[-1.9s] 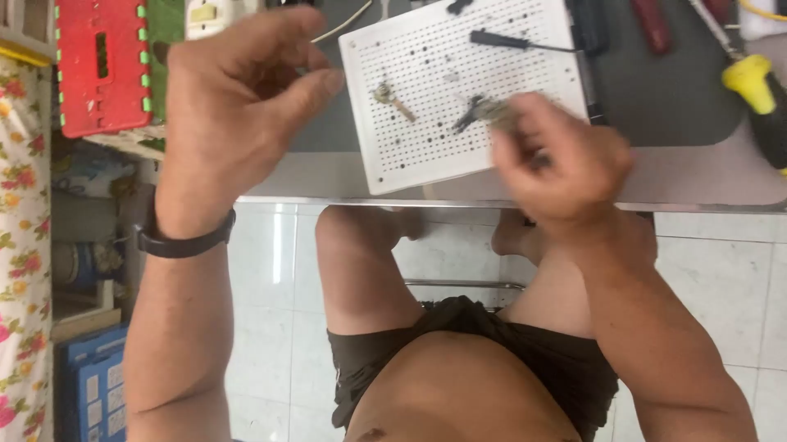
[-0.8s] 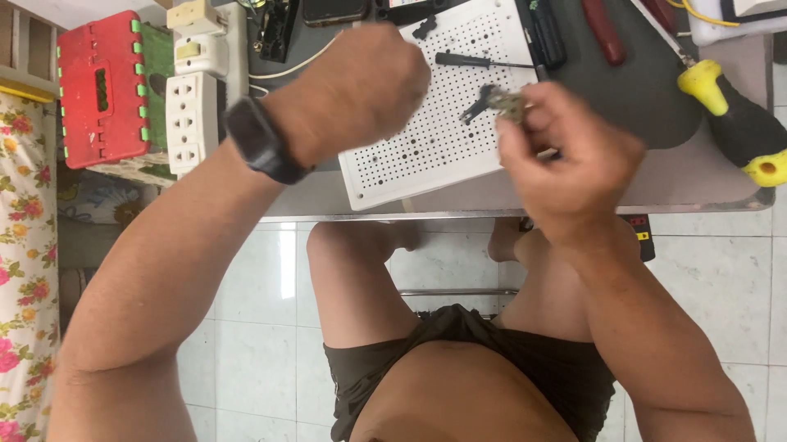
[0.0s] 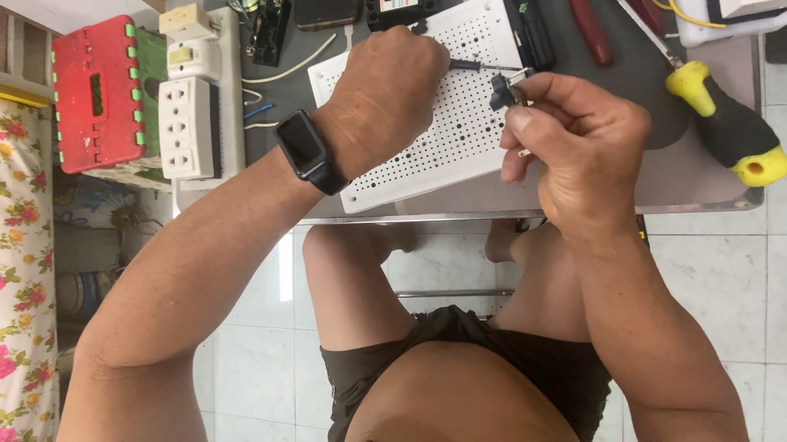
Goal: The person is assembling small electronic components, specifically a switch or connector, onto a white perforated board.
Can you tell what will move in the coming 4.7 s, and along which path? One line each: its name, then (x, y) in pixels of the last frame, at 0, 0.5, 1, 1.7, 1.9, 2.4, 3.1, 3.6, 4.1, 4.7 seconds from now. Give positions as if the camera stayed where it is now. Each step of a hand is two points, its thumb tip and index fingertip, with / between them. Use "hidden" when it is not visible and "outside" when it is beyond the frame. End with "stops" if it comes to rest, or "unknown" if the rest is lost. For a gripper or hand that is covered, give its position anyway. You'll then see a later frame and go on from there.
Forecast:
brass and black switch mechanism: (508, 93) (487, 104) (450, 121) (442, 119) (447, 117) (444, 97) (484, 90) (493, 107) (486, 111) (480, 114)
left hand: (396, 84)/(414, 93) (376, 65)/(401, 8) (435, 109)/(421, 43) (438, 97)/(441, 52) (448, 95)/(458, 54) (369, 24)/outside (394, 85)/(378, 109) (406, 124)/(392, 139) (407, 78)/(425, 89) (461, 114)/(469, 91)
right hand: (517, 114)/(511, 93) (502, 106)/(511, 95) (463, 116)/(459, 120) (472, 117)/(456, 104) (475, 115)/(460, 105) (473, 98)/(463, 95) (505, 95)/(503, 89) (518, 108)/(513, 106) (518, 110)/(509, 110) (502, 100)/(492, 113)

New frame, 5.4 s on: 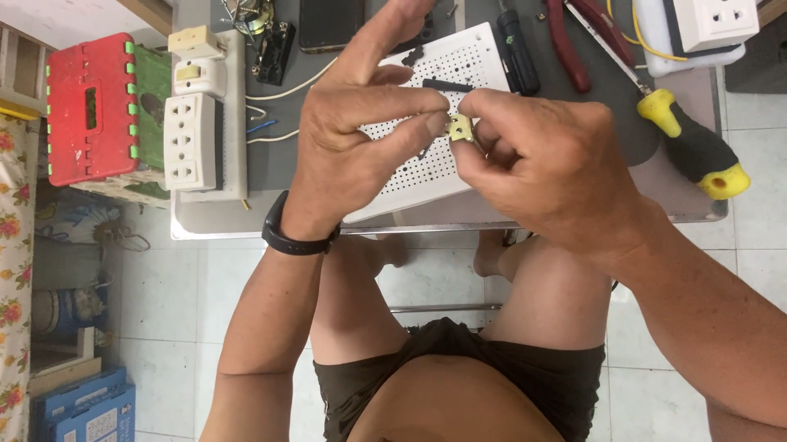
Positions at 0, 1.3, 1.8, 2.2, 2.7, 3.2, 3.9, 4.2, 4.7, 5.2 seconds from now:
brass and black switch mechanism: (459, 128) (455, 122) (450, 117) (439, 114) (422, 119) (432, 99) (492, 117) (496, 119) (503, 138) (505, 138)
left hand: (444, 114)/(453, 105) (431, 111)/(443, 113) (404, 109)/(417, 126) (417, 140)/(396, 72) (416, 143)/(396, 89) (366, 115)/(354, 80) (379, 109)/(392, 127) (384, 93)/(415, 74) (481, 128)/(463, 59) (488, 132)/(469, 51)
right hand: (481, 126)/(471, 117) (477, 110)/(478, 123) (468, 105)/(473, 120) (468, 97)/(476, 119) (456, 103)/(464, 130) (465, 85)/(458, 101) (515, 107)/(510, 118) (531, 114)/(522, 125) (509, 127)/(518, 134) (524, 124)/(522, 140)

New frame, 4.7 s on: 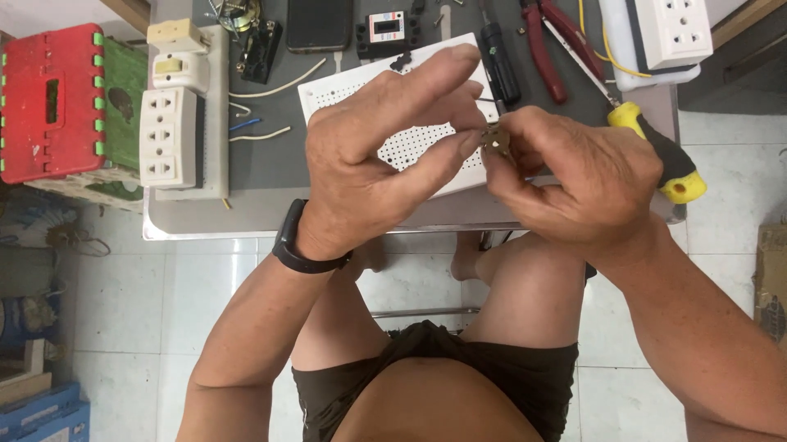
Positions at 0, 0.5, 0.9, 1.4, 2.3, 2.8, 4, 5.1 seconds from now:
brass and black switch mechanism: (494, 139) (497, 138) (499, 135) (500, 135) (459, 114) (465, 108) (451, 113) (456, 115)
left hand: (475, 128)/(464, 59) (482, 131)/(470, 52) (483, 117)/(492, 82) (478, 112)/(484, 103) (459, 134)/(421, 32) (450, 102)/(456, 97) (427, 114)/(439, 93) (431, 103)/(433, 106)
right hand: (498, 130)/(506, 137) (513, 127)/(511, 142) (523, 126)/(510, 125) (520, 120)/(516, 125) (489, 111)/(488, 124) (491, 104)/(482, 111) (485, 100)/(485, 122) (487, 98)/(491, 125)

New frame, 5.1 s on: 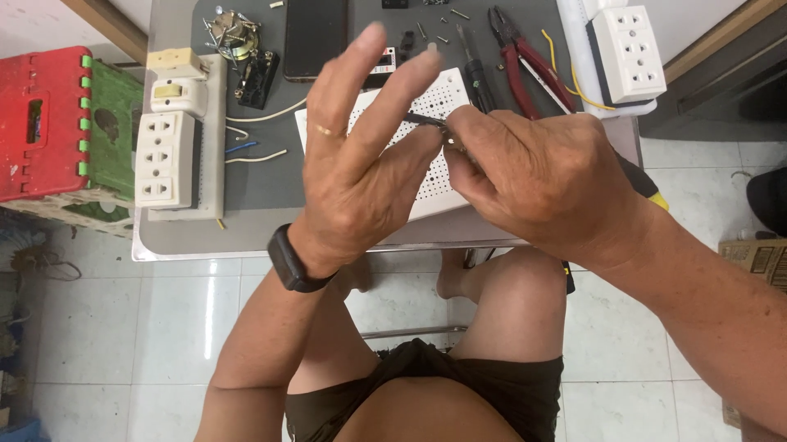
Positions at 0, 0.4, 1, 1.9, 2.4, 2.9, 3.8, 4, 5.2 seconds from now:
brass and black switch mechanism: (449, 136) (439, 125) (456, 127) (463, 133) (459, 126) (460, 127) (469, 116) (481, 107) (488, 112)
left hand: (429, 126)/(430, 129) (418, 114)/(417, 115) (362, 125)/(342, 138) (378, 152)/(377, 154) (368, 144)/(345, 166) (373, 148)/(368, 165) (385, 132)/(380, 152) (368, 128)/(373, 131) (412, 87)/(427, 104)
right hand: (475, 122)/(479, 146) (472, 119)/(473, 133) (484, 127)/(484, 137) (484, 131)/(481, 131) (485, 125)/(481, 130) (485, 122)/(480, 123) (492, 121)/(492, 128) (506, 115)/(502, 113) (518, 110)/(516, 120)

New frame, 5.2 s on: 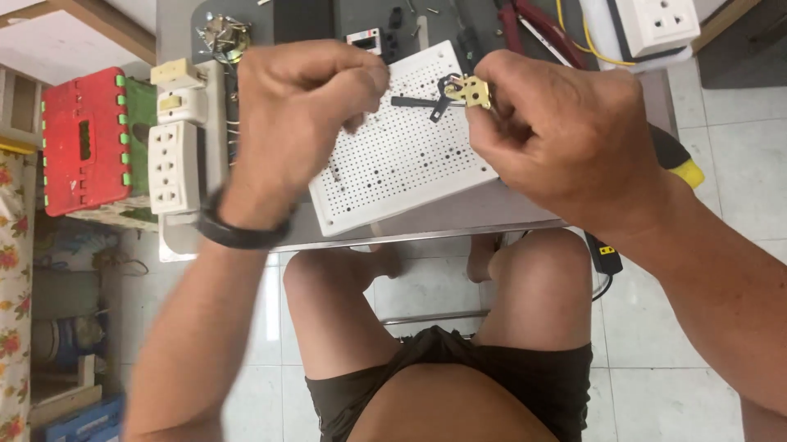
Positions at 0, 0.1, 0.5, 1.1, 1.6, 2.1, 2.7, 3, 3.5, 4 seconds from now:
brass and black switch mechanism: (466, 92) (457, 94) (457, 108) (485, 103) (456, 106) (434, 118) (423, 148) (415, 183) (404, 206) (369, 199)
left hand: (373, 77)/(390, 93) (392, 81)/(403, 95) (443, 85)/(447, 83) (455, 79)/(465, 95) (434, 103)/(448, 109) (436, 138)/(425, 78) (428, 173)/(413, 85) (428, 216)/(391, 112) (413, 246)/(381, 155) (366, 235)/(363, 182)
right hand: (500, 86)/(496, 98) (498, 88)/(488, 102) (488, 104)/(489, 120) (521, 100)/(505, 111) (504, 94)/(493, 110) (447, 120)/(479, 124) (427, 154)/(463, 155) (422, 209)/(468, 191) (427, 229)/(456, 208) (396, 217)/(411, 196)

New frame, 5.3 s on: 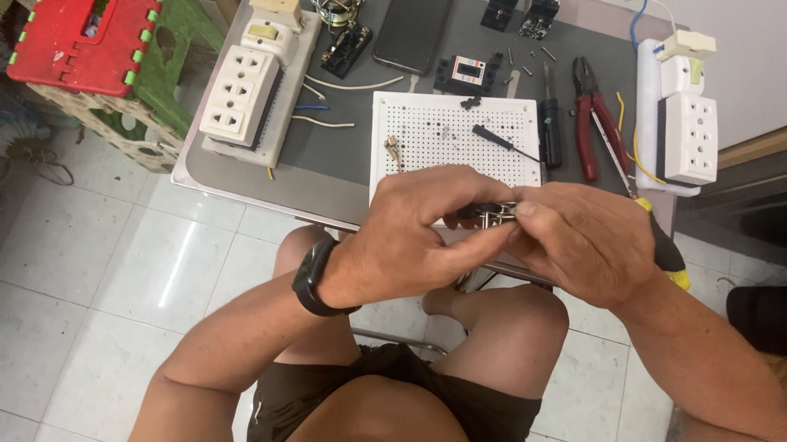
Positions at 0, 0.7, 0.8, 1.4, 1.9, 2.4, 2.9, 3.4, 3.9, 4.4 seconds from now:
brass and black switch mechanism: (492, 214) (486, 201) (487, 198) (503, 193) (492, 182) (500, 194) (503, 201) (496, 215) (498, 216) (486, 191)
left hand: (508, 221)/(515, 202) (493, 216)/(503, 197) (490, 207)/(505, 204) (498, 178)/(493, 202) (490, 169)/(485, 192) (495, 185)/(505, 196) (481, 196)/(507, 187) (505, 229)/(509, 204) (506, 233)/(506, 204) (487, 204)/(504, 192)
right hand: (496, 231)/(525, 206) (498, 209)/(519, 209) (500, 205)/(518, 211) (512, 186)/(518, 199) (490, 183)/(494, 165) (509, 188)/(502, 189) (510, 191)/(517, 194) (504, 227)/(520, 221) (501, 218)/(520, 219) (481, 197)/(501, 181)

